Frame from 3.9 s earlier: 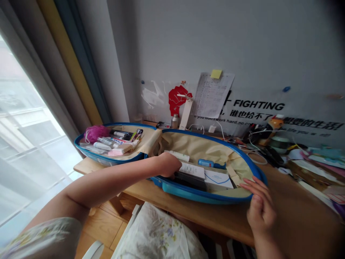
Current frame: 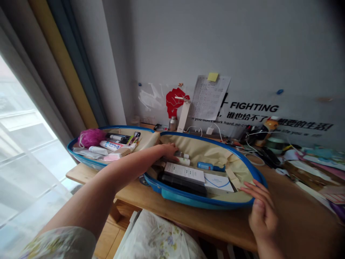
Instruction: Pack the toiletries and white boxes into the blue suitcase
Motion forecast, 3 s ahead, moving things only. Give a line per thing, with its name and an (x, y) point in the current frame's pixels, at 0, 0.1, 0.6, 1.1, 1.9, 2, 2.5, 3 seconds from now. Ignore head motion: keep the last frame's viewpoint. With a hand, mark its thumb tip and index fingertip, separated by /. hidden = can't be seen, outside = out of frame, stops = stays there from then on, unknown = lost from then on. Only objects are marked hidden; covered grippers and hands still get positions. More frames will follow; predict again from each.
left hand: (178, 162)/(179, 151) (179, 162)/(182, 150) (181, 162)/(189, 161) (181, 161)/(188, 156) (126, 135)/(131, 134) (115, 142)/(119, 140) (110, 152)/(113, 143) (112, 150)/(111, 144)

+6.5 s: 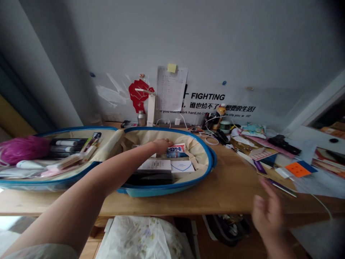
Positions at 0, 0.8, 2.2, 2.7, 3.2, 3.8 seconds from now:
white tube: (31, 165) (31, 165) (31, 165) (31, 165) (33, 163) (114, 134)
left hand: (165, 153)/(173, 146) (168, 144)/(174, 138) (60, 148)/(71, 140) unknown
right hand: (255, 195)/(256, 179) (206, 176)/(197, 164) (202, 179)/(194, 168) stops

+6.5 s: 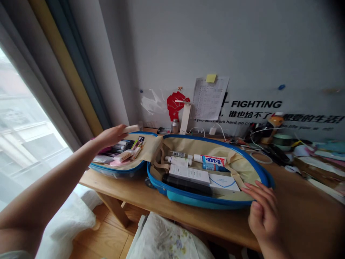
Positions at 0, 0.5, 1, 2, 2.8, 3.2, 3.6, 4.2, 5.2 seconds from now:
slim cream tube: hidden (184, 151) (184, 155) (179, 158) stops
small pale pink box: (136, 153) (136, 153) (136, 153) (136, 153) (136, 153) (134, 154) (145, 134) (180, 147) (180, 150)

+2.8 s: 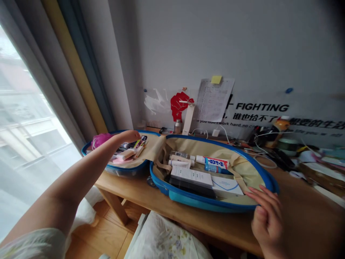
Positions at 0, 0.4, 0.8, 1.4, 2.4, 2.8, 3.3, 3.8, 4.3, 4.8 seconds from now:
small pale pink box: (139, 151) (137, 152) (148, 134) (183, 148) (183, 150) stops
left hand: (142, 138)/(138, 141) (144, 152)/(135, 150) (149, 140)/(145, 139) (181, 151)/(183, 145) (183, 151)/(182, 148) (186, 151)/(184, 150) (185, 150)/(187, 150) (184, 149)/(185, 149) (181, 133)/(182, 132) (120, 146)/(125, 143)

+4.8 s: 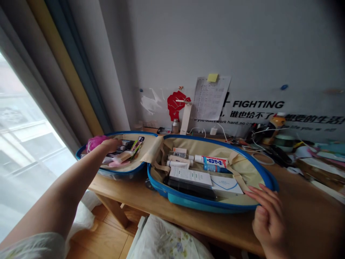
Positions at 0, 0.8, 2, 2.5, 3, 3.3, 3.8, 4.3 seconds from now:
small dark bottle with white cap: (119, 146) (119, 145) (178, 154) stops
small white-capped bottle: (120, 143) (120, 143) (120, 143) (121, 142) (122, 141) (122, 141) (170, 134) (179, 149)
left hand: (117, 148)/(121, 145) (118, 147)/(120, 143) (175, 155)/(177, 154) (160, 129)/(162, 130) (123, 145)/(126, 142) (121, 143)/(124, 141) (170, 136)/(172, 131) (179, 152)/(180, 148)

